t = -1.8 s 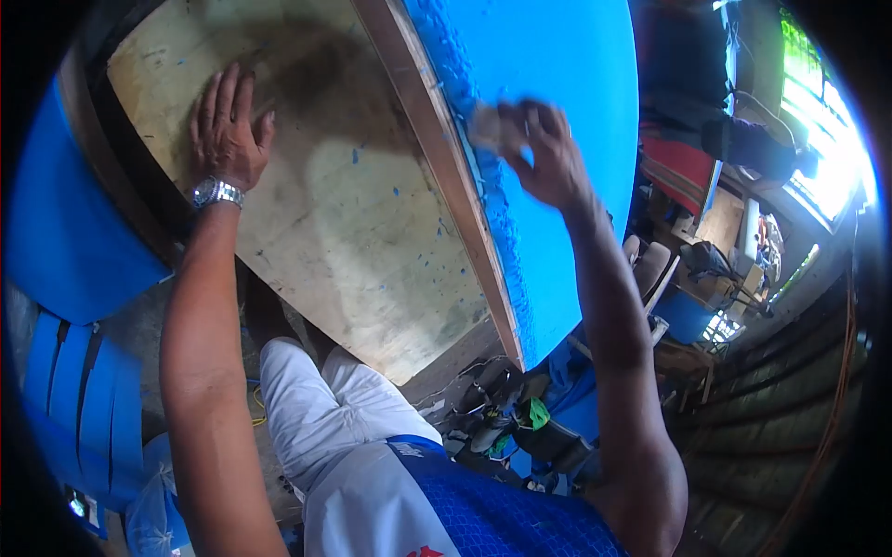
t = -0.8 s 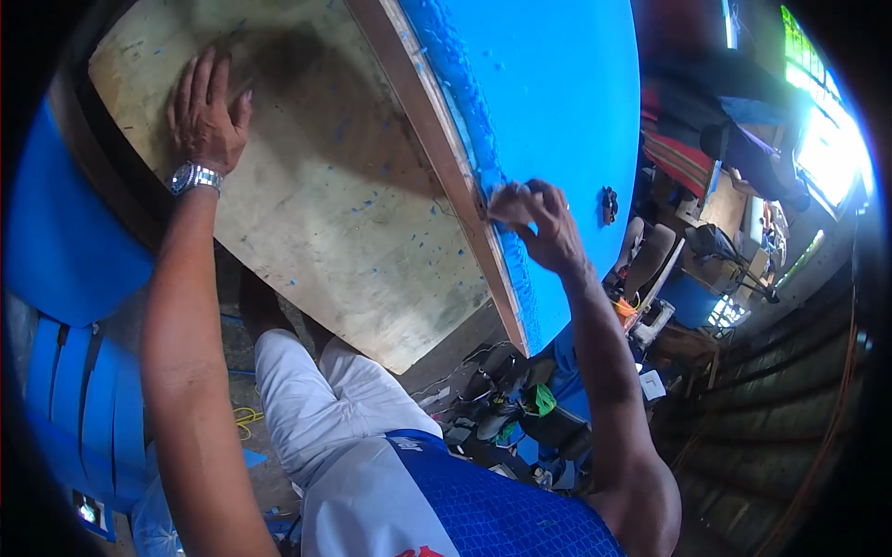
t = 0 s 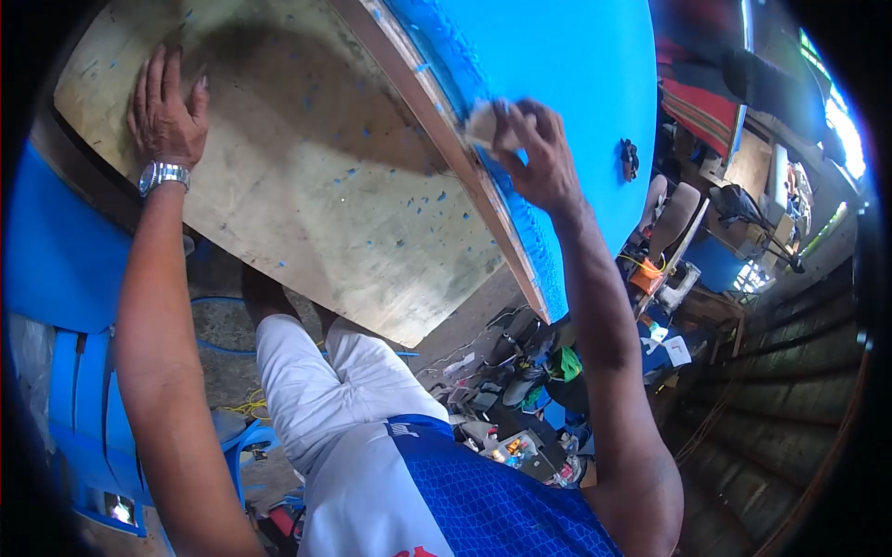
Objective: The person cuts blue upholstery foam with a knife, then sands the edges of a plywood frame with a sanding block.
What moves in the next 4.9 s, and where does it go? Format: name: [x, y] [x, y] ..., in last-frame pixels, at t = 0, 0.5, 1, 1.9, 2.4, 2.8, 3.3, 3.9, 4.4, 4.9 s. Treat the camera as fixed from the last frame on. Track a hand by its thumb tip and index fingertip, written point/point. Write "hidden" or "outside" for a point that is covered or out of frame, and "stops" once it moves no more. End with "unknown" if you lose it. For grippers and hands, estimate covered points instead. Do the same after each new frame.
tan sanding block: [484, 127] [503, 171] [531, 191] hidden hidden hidden hidden hidden outside [489, 139]
right hand: [503, 158]/[502, 108] [516, 196]/[523, 153] [537, 219]/[556, 167] unknown

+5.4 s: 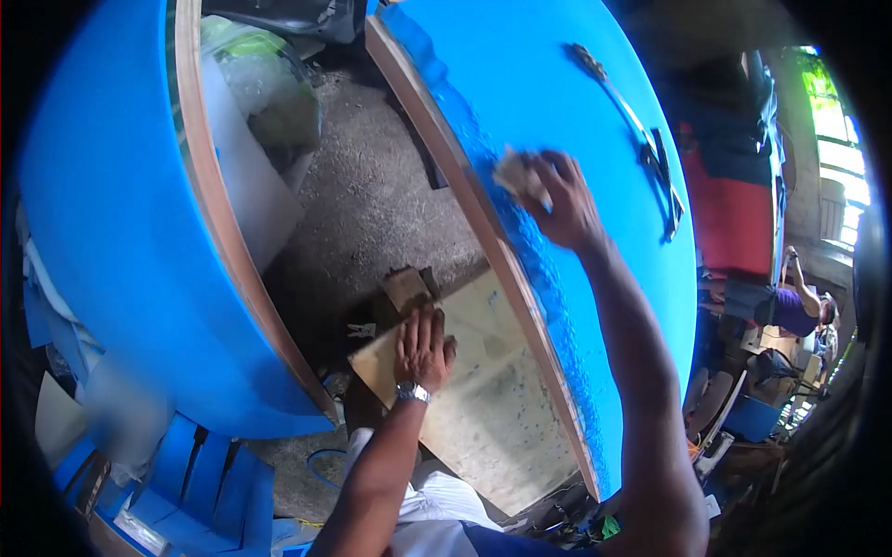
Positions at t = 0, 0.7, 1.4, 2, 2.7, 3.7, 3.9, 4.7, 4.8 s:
tan sanding block: [517, 177] [444, 76] [453, 65] [406, 11] [504, 192] [421, 29] [430, 49] [469, 139] [489, 174]
right hand: [524, 196]/[527, 154] [454, 97]/[443, 62] [463, 83]/[459, 46] [415, 26]/[401, 0] [517, 212]/[508, 176] [426, 56]/[419, 21] [407, 26]/[399, 4] [483, 159]/[468, 121] [505, 195]/[491, 157]

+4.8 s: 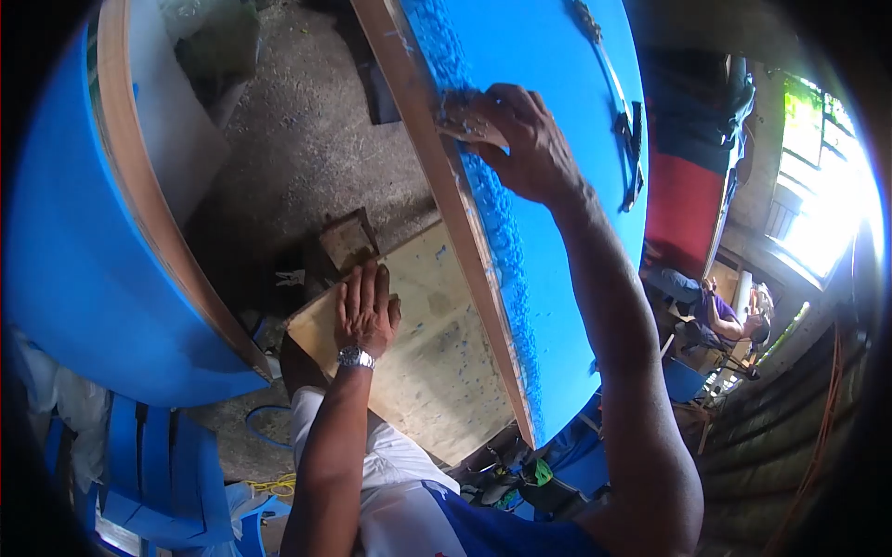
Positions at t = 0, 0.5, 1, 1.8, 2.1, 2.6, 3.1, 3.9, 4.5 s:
tan sanding block: [466, 120] [453, 28] [457, 131] [510, 283] [510, 224] [531, 373] [531, 380] [540, 391] [549, 425]
right hand: [480, 146]/[473, 100] [464, 55]/[463, 12] [465, 153]/[450, 124] [519, 288]/[524, 256] [517, 251]/[519, 226] [532, 372]/[536, 356] [536, 388]/[542, 371] [540, 401]/[550, 386] [542, 430]/[556, 417]

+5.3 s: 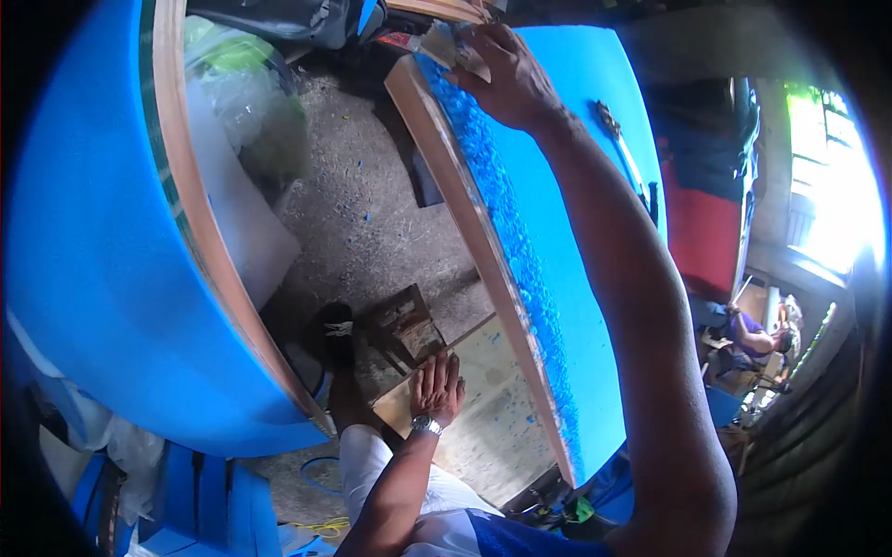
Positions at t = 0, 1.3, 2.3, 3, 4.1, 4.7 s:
tan sanding block: [446, 47] [437, 50] [419, 56] [409, 155] [516, 243] [496, 479]
left hand: [461, 383]/[454, 357] [460, 383]/[457, 359] [459, 383]/[457, 359] [460, 384]/[457, 360] [460, 384]/[459, 358] [540, 318]/[553, 305]
right hand: [451, 82]/[454, 35] [430, 80]/[449, 58] [391, 87]/[426, 68] [425, 175]/[426, 142] [506, 281]/[510, 245] [489, 494]/[503, 474]

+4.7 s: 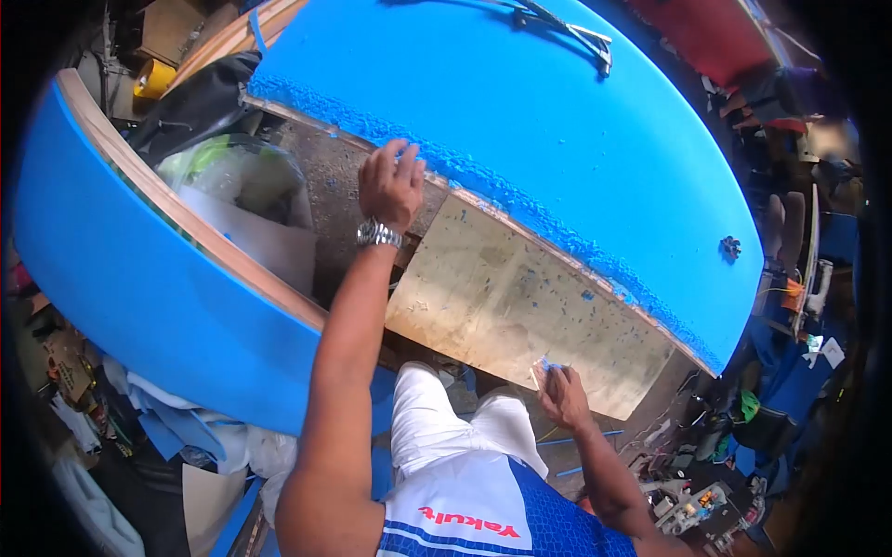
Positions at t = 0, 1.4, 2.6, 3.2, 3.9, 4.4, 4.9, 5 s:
tan sanding block: [545, 375] [554, 434] [475, 500] [544, 504] [595, 502] [667, 471] [720, 439] [728, 429]
left hand: [416, 169]/[412, 151] [588, 403]/[599, 386] [618, 366]/[632, 344] [556, 356]/[560, 345] [614, 430]/[607, 421] [701, 416]/[696, 411] [694, 415]/[687, 412] [694, 412]/[687, 408]
right hand: [541, 394]/[552, 367] [555, 444]/[570, 435] [485, 508]/[486, 509] [472, 514]/[479, 510] [601, 508]/[599, 508] [620, 483]/[616, 483] [721, 441]/[719, 439] [729, 433]/[728, 430]

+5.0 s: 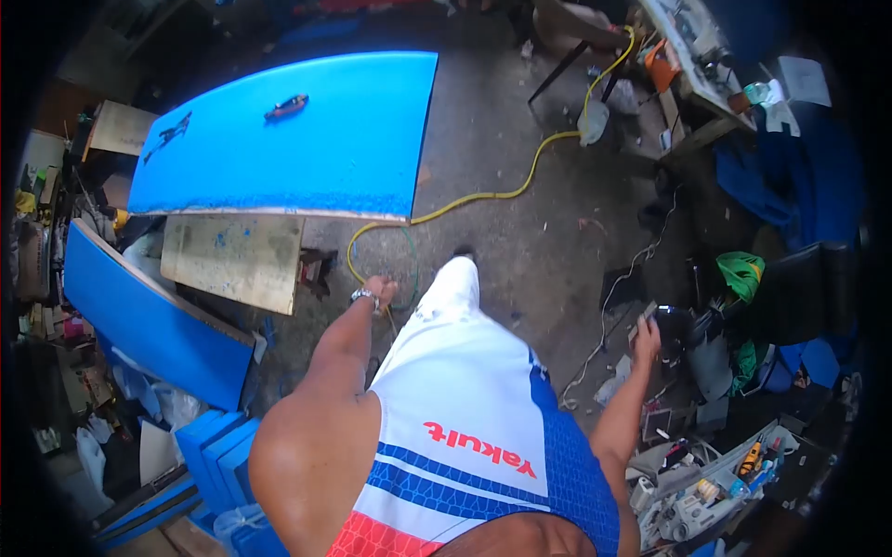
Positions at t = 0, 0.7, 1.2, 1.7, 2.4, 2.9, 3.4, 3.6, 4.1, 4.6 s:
tan sanding block: [647, 315] [636, 188] [618, 118] [532, 77] [406, 44] [361, 89] stops
left hand: [397, 285]/[392, 286] [407, 213]/[409, 219] [434, 193]/[440, 205] [455, 146]/[455, 157] [441, 133]/[449, 143] [495, 127]/[502, 137] [424, 144]/[427, 154] [429, 122]/[437, 129] [425, 199]/[426, 199] [415, 234]/[419, 235]
right hand: [639, 321]/[643, 318] [616, 299]/[618, 303] [616, 118]/[615, 119] [575, 82]/[578, 86] [416, 34]/[398, 36] [379, 65]/[361, 67] [398, 56]/[389, 58] [413, 51]/[408, 54] [387, 27]/[387, 28] [435, 23]/[437, 20]

